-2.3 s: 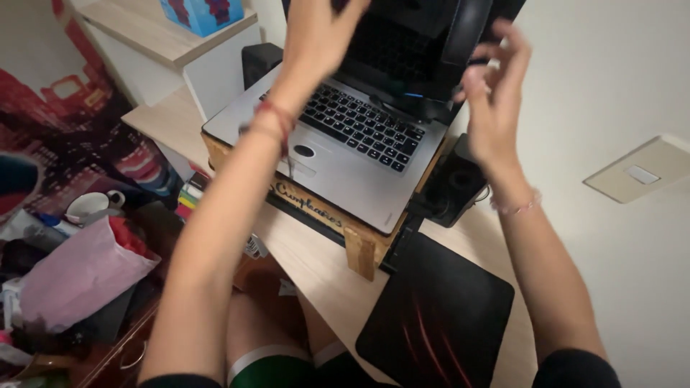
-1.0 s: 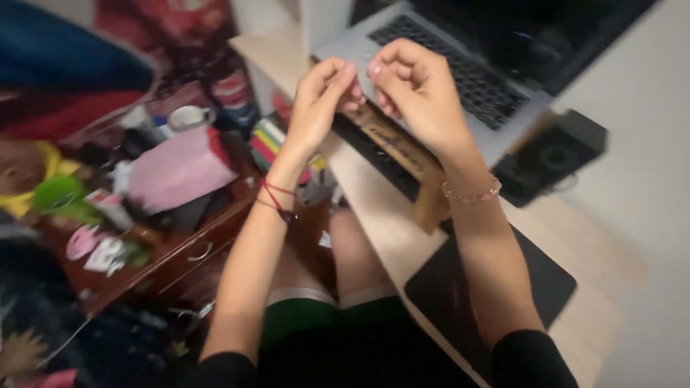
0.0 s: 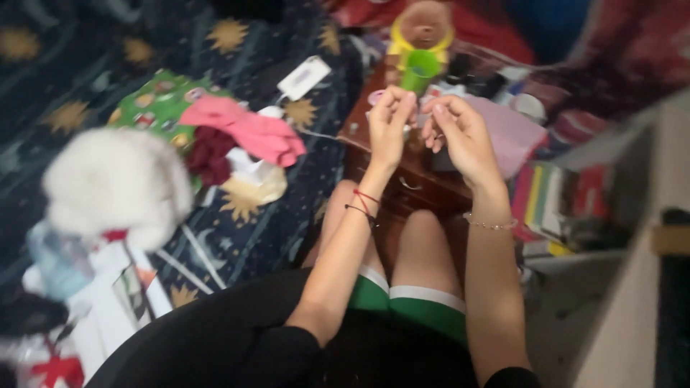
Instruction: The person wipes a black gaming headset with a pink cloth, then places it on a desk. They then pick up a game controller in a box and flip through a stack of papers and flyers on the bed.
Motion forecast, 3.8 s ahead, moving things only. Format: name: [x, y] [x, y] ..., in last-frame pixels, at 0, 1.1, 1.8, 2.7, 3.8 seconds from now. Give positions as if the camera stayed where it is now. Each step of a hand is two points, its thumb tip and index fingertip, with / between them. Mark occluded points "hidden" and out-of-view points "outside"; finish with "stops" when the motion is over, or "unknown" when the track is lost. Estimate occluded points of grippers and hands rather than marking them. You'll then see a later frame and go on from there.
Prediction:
left hand: [407, 96]/[412, 106] [150, 158]/[162, 157] [215, 152]/[214, 157] [177, 163]/[175, 166] outside
right hand: [439, 106]/[425, 108] [201, 155]/[200, 159] [232, 169]/[228, 160] [202, 171]/[192, 167] [92, 246]/[93, 248]

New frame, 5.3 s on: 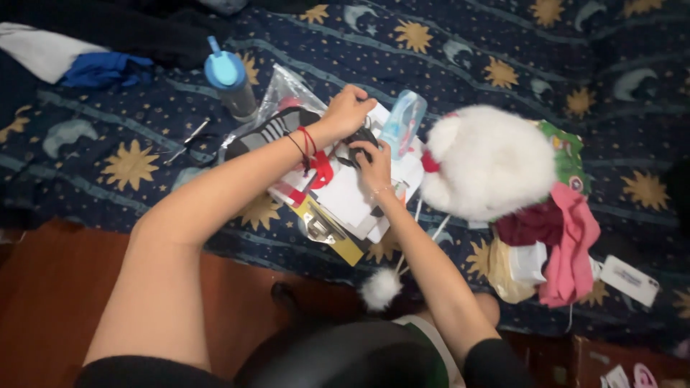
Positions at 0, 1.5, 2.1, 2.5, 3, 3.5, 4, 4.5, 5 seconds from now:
black wired computer mouse: [362, 145] [559, 260] [553, 334] [578, 375] outside outside outside outside outside
pink cloth: [570, 244] [575, 240] outside outside outside outside outside outside outside
left hand: [376, 100]/[364, 97] [588, 275]/[566, 250] [573, 322]/[556, 304] outside/[592, 344] outside/[610, 365] outside/[616, 372] outside/[617, 367] outside/[613, 371] outside/[601, 380]
right hand: [359, 152]/[352, 142] [554, 269]/[565, 267] outside outside outside outside outside outside outside

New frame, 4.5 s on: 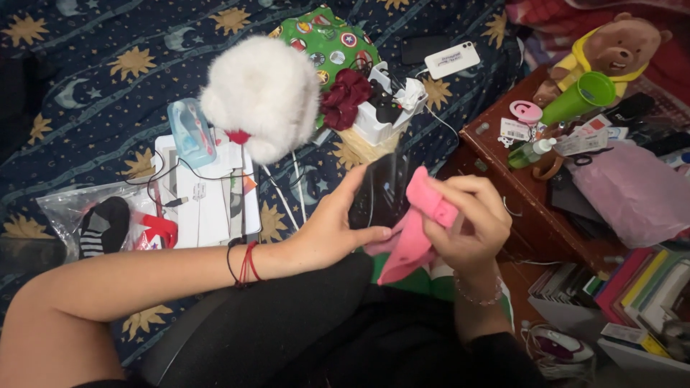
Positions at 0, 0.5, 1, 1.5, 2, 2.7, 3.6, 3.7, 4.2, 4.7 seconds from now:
pink cloth: [419, 219] [402, 209] [402, 221] [396, 235] [407, 207] [423, 199] [385, 232] [384, 236] [377, 236] [417, 198]
left hand: [390, 230]/[382, 158] [385, 239]/[385, 171] [383, 235]/[379, 167] [385, 216]/[374, 152] [384, 233]/[376, 165] [404, 237]/[396, 148] [391, 231]/[381, 152] [388, 233]/[380, 158] [383, 231]/[381, 161] [389, 241]/[393, 171]
right hand: [421, 208]/[428, 187] [403, 201]/[401, 172] [399, 214]/[394, 198] [387, 232]/[381, 219] [415, 195]/[414, 172] [414, 187]/[426, 162] [368, 235]/[382, 219] [368, 246]/[378, 224] [379, 232]/[364, 230] [415, 194]/[406, 173]

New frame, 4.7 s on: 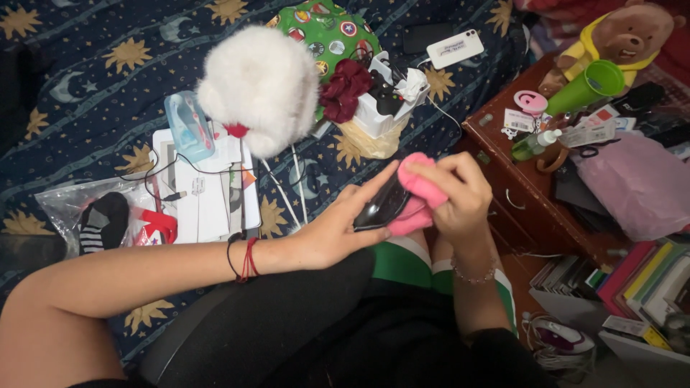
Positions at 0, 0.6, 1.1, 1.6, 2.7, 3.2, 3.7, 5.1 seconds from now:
black wired computer mouse: [384, 202] [377, 199] [379, 181] [372, 188] [369, 199] [352, 183] [351, 172] [357, 167]
pink cloth: [418, 192] [405, 194] [371, 226] [397, 204] [400, 183] [382, 190] [379, 188] [367, 204]
left hand: [389, 236]/[393, 165] [397, 226]/[390, 151] [386, 222]/[378, 147] [393, 224]/[383, 146] [364, 181]/[379, 159] [346, 172]/[348, 134] [335, 166]/[337, 139] [333, 165]/[339, 129]
right hand: [416, 188]/[407, 166] [403, 199]/[398, 162] [370, 248]/[350, 224] [393, 212]/[378, 190] [387, 185]/[389, 169] [368, 224]/[365, 204] [360, 245]/[341, 232] [344, 274]/[327, 234]

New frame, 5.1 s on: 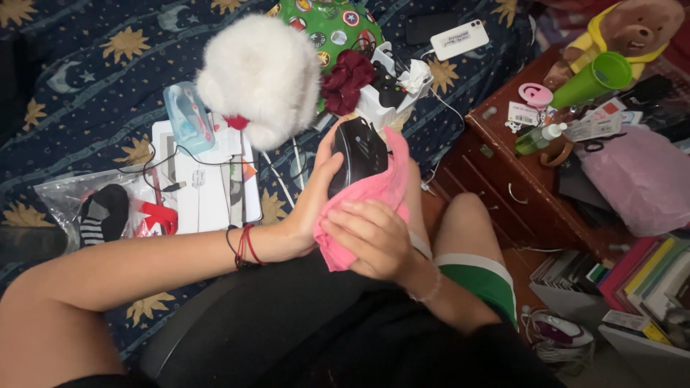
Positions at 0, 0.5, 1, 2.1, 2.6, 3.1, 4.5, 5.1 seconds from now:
black wired computer mouse: [360, 160] [372, 161] [372, 166] [362, 191] [358, 183] [365, 190] [382, 186] [373, 190]
pink cloth: [370, 197] [372, 209] [371, 220] [396, 183] [394, 183] [404, 187] [409, 232] [436, 200]
left hand: [336, 157]/[342, 120] [347, 159]/[356, 122] [353, 167]/[368, 132] [355, 172]/[381, 144] [339, 163]/[361, 133] [355, 176]/[375, 136] [392, 215]/[387, 146] [354, 166]/[381, 172]
right hand: [346, 268]/[330, 227] [361, 239]/[342, 225] [370, 235]/[362, 210] [393, 247]/[381, 217] [371, 264]/[356, 240] [413, 200]/[395, 178] [393, 266]/[398, 232] [457, 177]/[451, 185]

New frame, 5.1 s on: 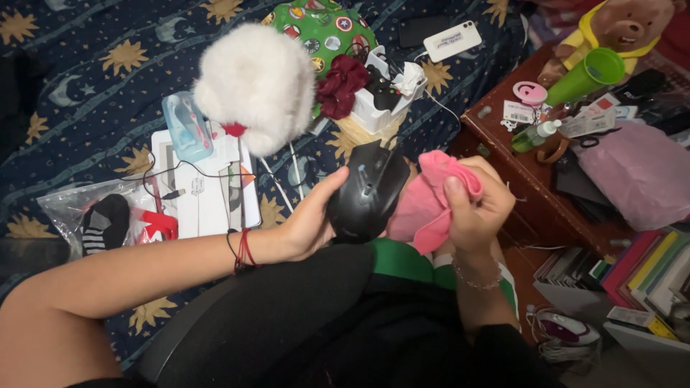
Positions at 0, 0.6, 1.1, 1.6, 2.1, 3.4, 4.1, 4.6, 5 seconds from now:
black wired computer mouse: [368, 192] [359, 201] [357, 191] [354, 201] [367, 200] [347, 187] [365, 199] [373, 181] [361, 170]
pink cloth: [430, 199] [408, 190] [365, 232] [380, 231] [403, 199] [376, 204] [448, 172] [420, 188] [401, 217]
left hand: [348, 169]/[375, 174] [340, 165]/[371, 180] [350, 164]/[368, 177] [346, 166]/[369, 156] [353, 170]/[381, 177] [343, 139]/[366, 164] [364, 185]/[379, 172] [369, 182]/[370, 150] [365, 169]/[366, 145]
right hand: [450, 176]/[444, 184] [377, 201]/[397, 183] [360, 265]/[359, 222] [376, 256]/[370, 227] [380, 192]/[404, 179] [363, 280]/[364, 248] [427, 146]/[450, 129] [402, 167]/[404, 171] [383, 206]/[392, 206]

